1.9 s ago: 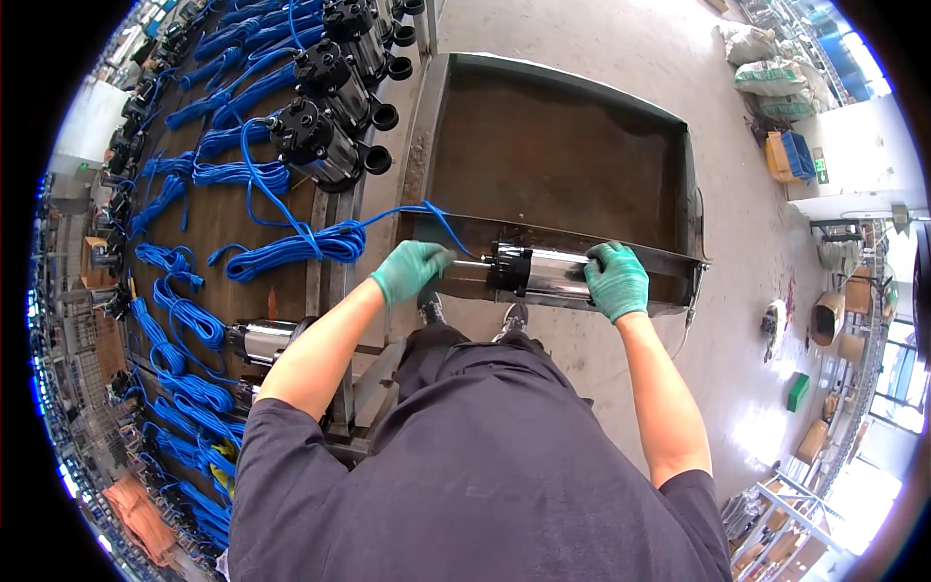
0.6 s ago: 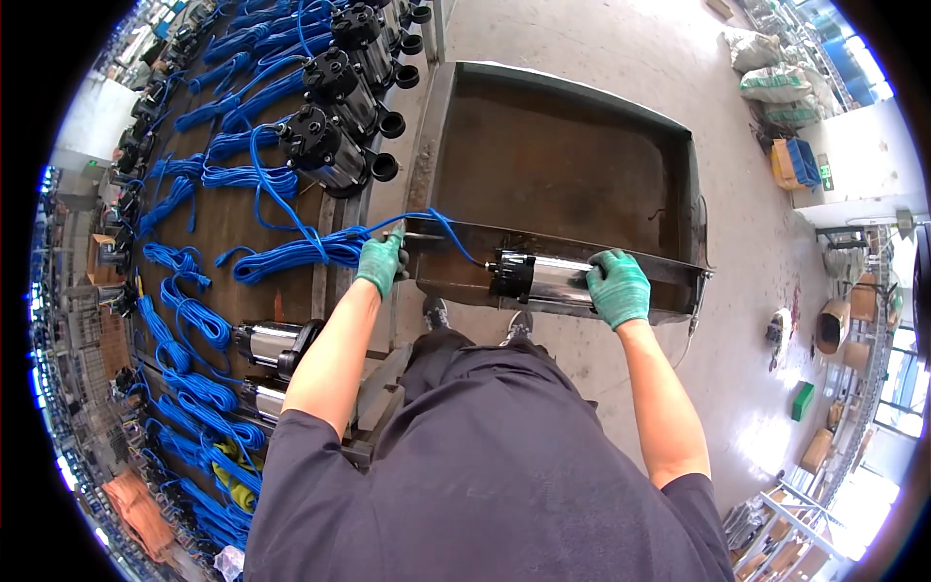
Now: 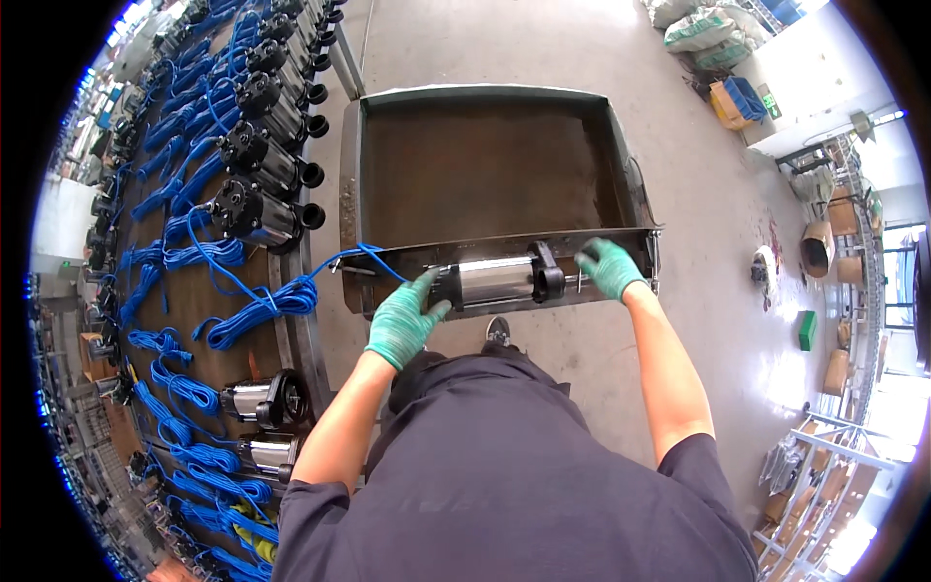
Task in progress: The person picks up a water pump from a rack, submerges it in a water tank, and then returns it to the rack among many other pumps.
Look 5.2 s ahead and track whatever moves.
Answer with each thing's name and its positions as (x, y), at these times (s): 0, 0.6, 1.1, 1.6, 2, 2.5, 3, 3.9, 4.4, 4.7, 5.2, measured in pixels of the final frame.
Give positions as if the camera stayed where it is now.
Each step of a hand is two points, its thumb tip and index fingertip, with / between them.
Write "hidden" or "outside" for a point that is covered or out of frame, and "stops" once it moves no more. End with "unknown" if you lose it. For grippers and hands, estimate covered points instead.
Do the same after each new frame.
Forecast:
steel and black water pump: (498, 279) (492, 281) (493, 281) (492, 282) (493, 281) (495, 281) (495, 281) (488, 279) (488, 282) (506, 278) (581, 259)
metal T-handle tube tool: (576, 279) (565, 279) (567, 278) (567, 278) (562, 278) (568, 279) (564, 278) (650, 263) hidden hidden hidden
left hand: (444, 308)/(432, 271) (447, 302)/(430, 274) (447, 299)/(433, 282) (447, 300)/(432, 283) (445, 301)/(431, 280) (447, 299)/(431, 273) (446, 298)/(432, 273) (441, 298)/(425, 269) (443, 301)/(426, 271) (410, 287)/(399, 259) (458, 239)/(461, 224)
right hand: (576, 256)/(585, 247) (560, 295)/(569, 295) (574, 277)/(570, 272) (573, 281)/(563, 269) (572, 289)/(573, 282) (578, 279)/(567, 271) (572, 289)/(564, 270) (657, 273)/(662, 268) (524, 286)/(546, 260) (564, 271)/(556, 256) (600, 269)/(601, 257)

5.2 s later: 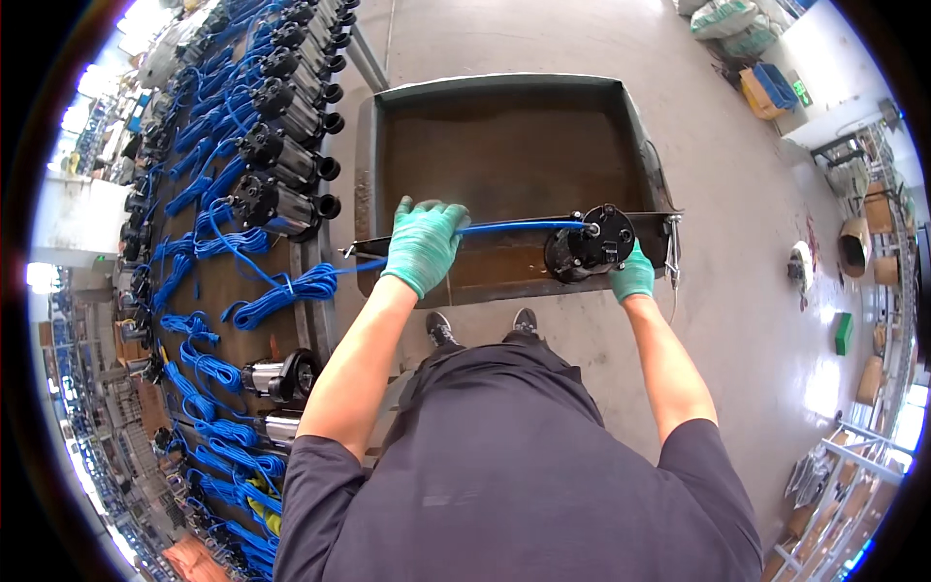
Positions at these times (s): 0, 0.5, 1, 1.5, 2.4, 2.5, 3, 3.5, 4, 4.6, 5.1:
steel and black water pump: (591, 244) (591, 247) (575, 245) (499, 264) (498, 259) (470, 268) (314, 317) (274, 320) stops
steel and black water pump: (276, 207) (276, 207) (276, 207) (276, 207) (276, 207) (276, 207) (276, 207) (276, 207) (276, 207) (289, 197) (423, 250)
coiled blue cable bundle: (285, 295) (285, 295) (285, 295) (285, 295) (265, 343) (239, 366) (154, 437) (161, 359) (204, 297) (208, 286) (208, 286)
left hand: (458, 223)/(461, 209) (486, 238)/(480, 215) (451, 224)/(441, 239) (376, 274)/(374, 278) (250, 358)/(258, 346) (229, 388)/(239, 362) (157, 455)/(143, 417) (169, 353)/(172, 350) (206, 304)/(213, 314) (233, 186)/(261, 197) (269, 212)/(311, 242)
right hand: (616, 257)/(618, 244) (612, 257)/(618, 245) (619, 251)/(615, 238) (546, 255)/(545, 240) (554, 263)/(543, 236) (526, 269)/(517, 247) (318, 302)/(332, 294) (279, 302)/(290, 297) (483, 259)/(486, 262) (525, 298)/(525, 300) (487, 275)/(485, 249)

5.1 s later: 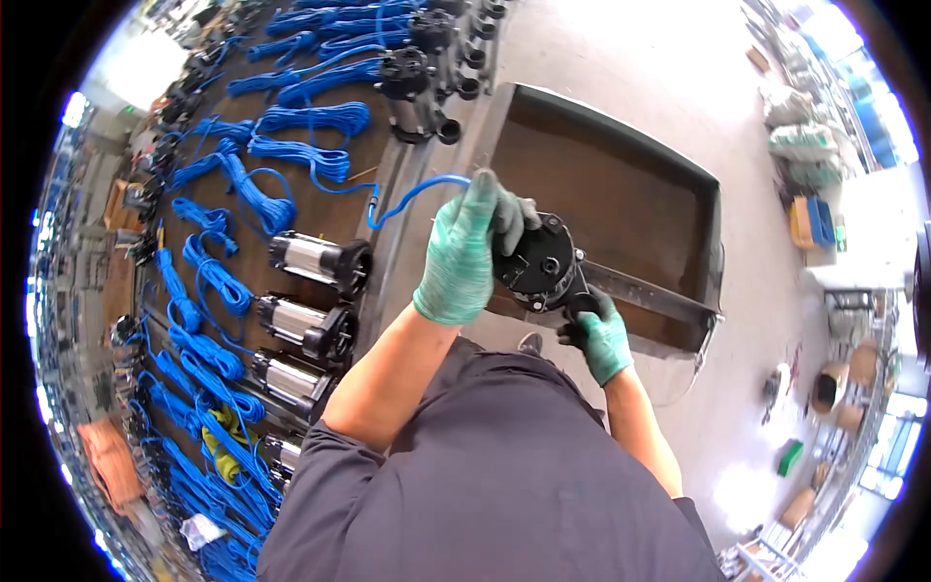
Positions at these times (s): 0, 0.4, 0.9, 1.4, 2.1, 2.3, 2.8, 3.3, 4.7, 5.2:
steel and black water pump: (538, 265) (582, 306) (570, 299) (555, 292) (556, 289) (555, 290) (549, 289) (549, 285) (540, 282) (550, 286)
metal T-handle tube tool: hidden hidden hidden (704, 346) (649, 330) (648, 326) (636, 324) (646, 328) stops
left hand: (482, 169)/(501, 225) (506, 263)/(510, 279) (501, 270)/(492, 279) (535, 302)/(507, 273) (534, 300)/(509, 277) (534, 300)/(508, 276) (526, 300)/(504, 276) (529, 297)/(510, 275) (520, 295)/(481, 261) (537, 290)/(515, 276)
right hand: (581, 311)/(582, 286) (640, 317)/(646, 304) (623, 328)/(646, 301) (686, 353)/(699, 351) (641, 328)/(636, 323) (642, 324)/(638, 318) (635, 313)/(630, 316) (642, 312)/(627, 331) (638, 331)/(635, 315) (633, 322)/(635, 307)

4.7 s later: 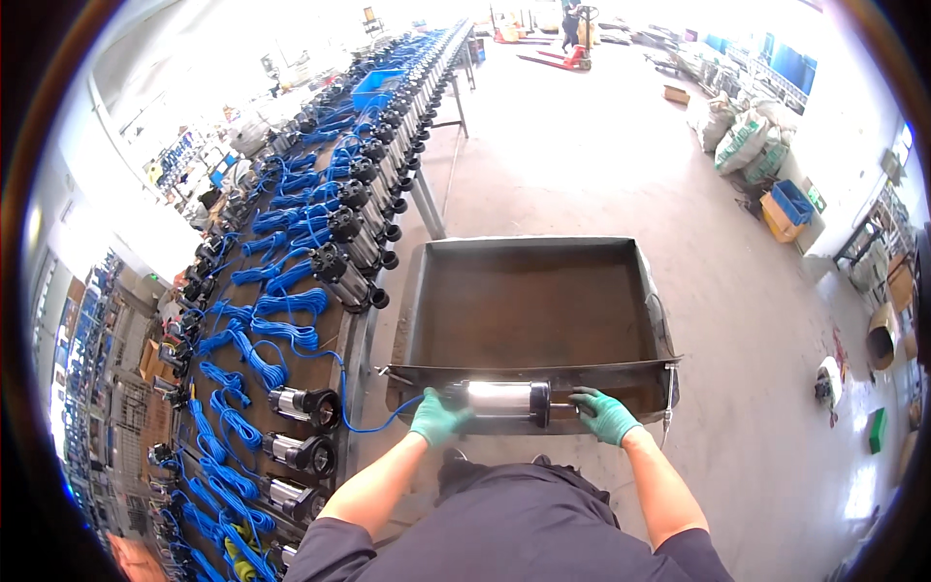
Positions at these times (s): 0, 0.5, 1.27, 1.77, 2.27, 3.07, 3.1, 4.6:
air nozzle with hose: (671, 394) (671, 394) (671, 394) (671, 394) (676, 373) (597, 418) (597, 419) (675, 392)
right hand: (580, 411)/(574, 398) (572, 405)/(574, 391) (568, 401)/(570, 405) (626, 396)/(641, 390) (662, 364)/(681, 363) (597, 399)/(588, 402) (597, 398)/(588, 402) (676, 366)/(688, 350)

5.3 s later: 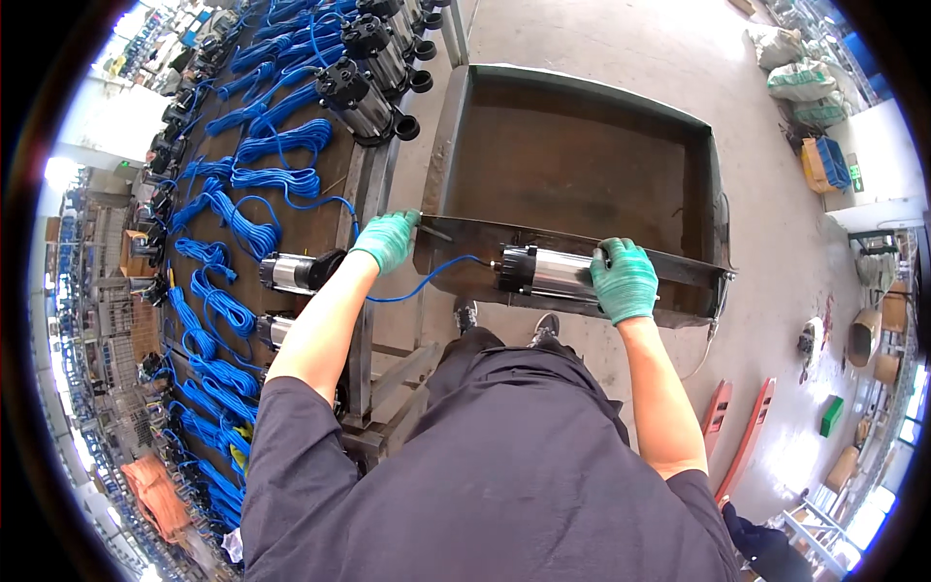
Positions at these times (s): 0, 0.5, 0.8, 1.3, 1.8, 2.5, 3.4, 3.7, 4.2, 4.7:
metal T-handle tube tool: (428, 230) (445, 255) (470, 261) (474, 262) (473, 262) (480, 264) (468, 261) stops
left hand: (409, 241)/(413, 219) (429, 253)/(431, 251) (455, 253)/(460, 257) (458, 249)/(469, 247) (460, 268)/(462, 242) (465, 268)/(470, 254) (458, 265)/(446, 254) (457, 271)/(453, 261) (457, 249)/(453, 264) (453, 276)/(445, 273)

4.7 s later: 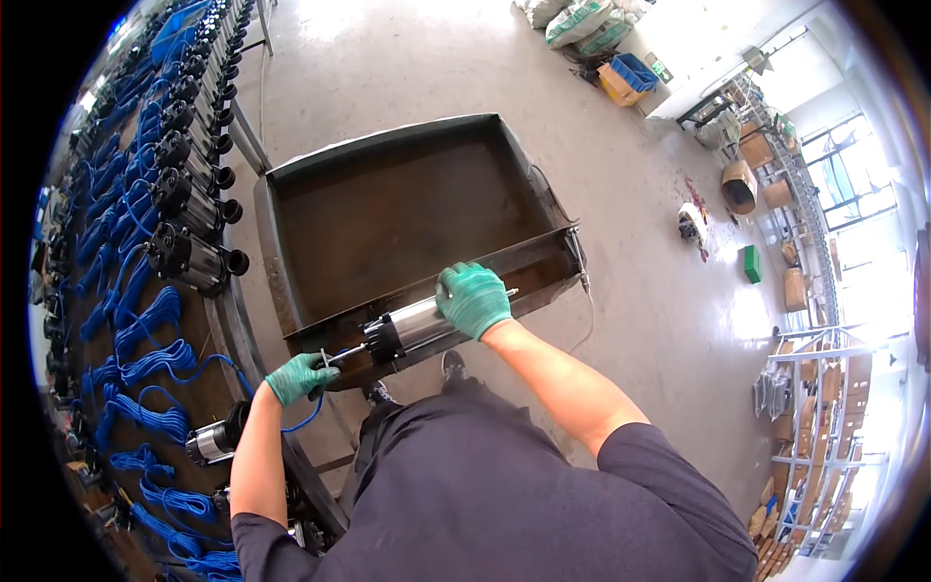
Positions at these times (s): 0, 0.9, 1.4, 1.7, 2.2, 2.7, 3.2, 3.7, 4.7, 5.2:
steel and black water pump: (420, 324) (418, 322) (419, 325) (424, 323) (432, 318) (432, 318) (421, 326) (420, 326) (415, 325) (446, 311)
air nozzle with hose: (579, 256) (579, 256) (579, 256) (579, 256) (571, 273) (396, 346) (314, 393) (320, 391) (304, 390) hidden
flat metal wrench: hidden hidden hidden hidden (569, 250) (382, 334) hidden hidden (448, 299) (500, 264)
left hand: (339, 374)/(332, 376) (335, 372)/(331, 360) (336, 371)/(327, 372) (328, 370)/(318, 364) (322, 373)/(309, 358) (364, 311)/(365, 294) (290, 360)/(305, 371) (304, 355)/(316, 365) (282, 354)/(294, 359) (411, 268)/(411, 259)
right hand: (440, 286)/(448, 285) (439, 285)/(447, 285) (437, 289)/(444, 287) (434, 288)/(439, 276) (561, 269)/(559, 276) (402, 368)/(400, 351) (439, 295)/(439, 285) (445, 292)/(447, 289) (441, 298)/(441, 289) (512, 310)/(516, 293)

